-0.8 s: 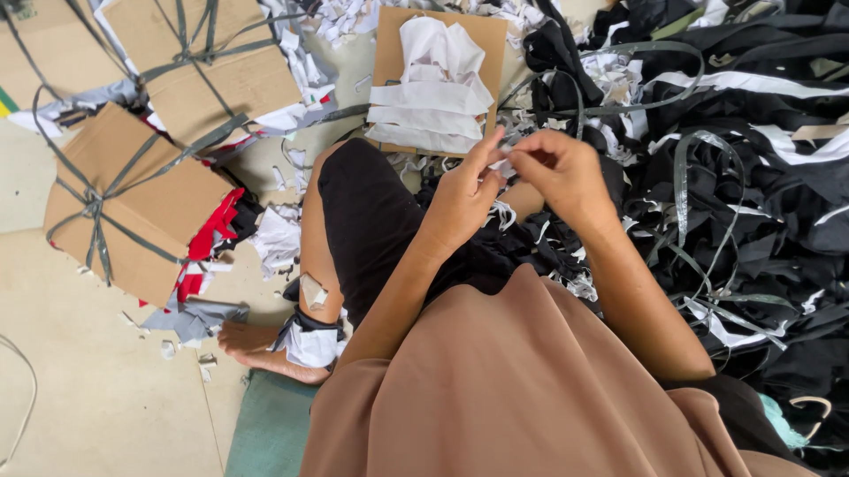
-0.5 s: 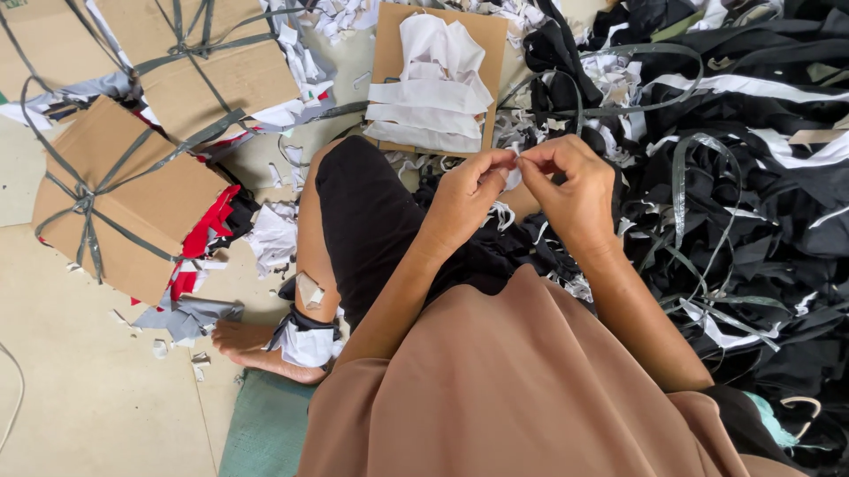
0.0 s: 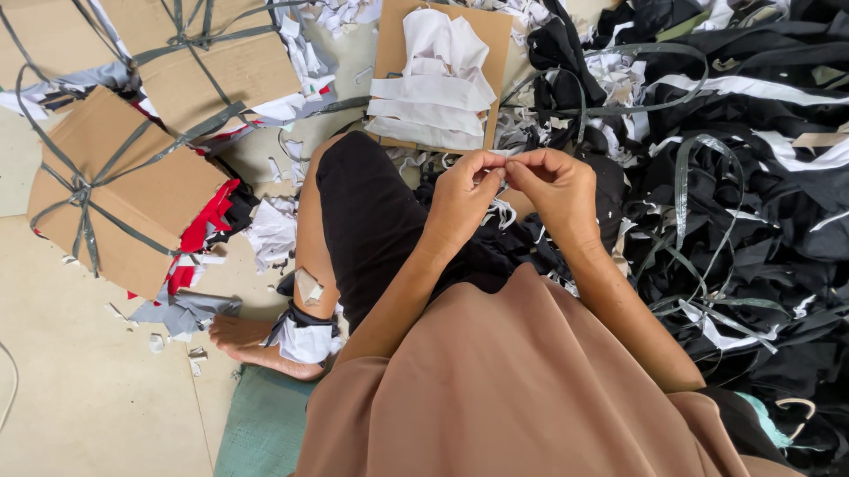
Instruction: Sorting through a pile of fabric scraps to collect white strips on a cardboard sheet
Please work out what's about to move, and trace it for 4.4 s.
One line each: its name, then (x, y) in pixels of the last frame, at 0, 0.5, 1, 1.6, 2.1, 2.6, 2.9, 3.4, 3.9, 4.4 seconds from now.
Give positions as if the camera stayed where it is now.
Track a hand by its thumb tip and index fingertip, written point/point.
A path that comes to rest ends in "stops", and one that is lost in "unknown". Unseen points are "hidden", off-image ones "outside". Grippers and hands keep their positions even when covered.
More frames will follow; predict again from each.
wide white fabric strip: (504, 159) (498, 176) (507, 154) (433, 114) (419, 125) (429, 67) stops
narrow white fabric strip: hidden hidden hidden hidden hidden (492, 139) (489, 139) (490, 121) (480, 95) (510, 135)
left hand: (500, 173)/(506, 163) (491, 166)/(495, 162) (467, 156)/(476, 152) (399, 116)/(408, 113) (365, 114)/(372, 109) (359, 68)/(366, 66) (358, 65)/(363, 67) (366, 72)/(370, 61) (473, 123)/(481, 105) (488, 174)/(488, 179)
right hand: (508, 164)/(508, 159) (501, 164)/(498, 163) (552, 143)/(553, 148) (554, 104)/(553, 93) (463, 133)/(435, 186) (477, 79)/(485, 79) (468, 82)/(478, 78) (499, 55)/(495, 46) (478, 81)/(471, 39) (518, 84)/(530, 36)

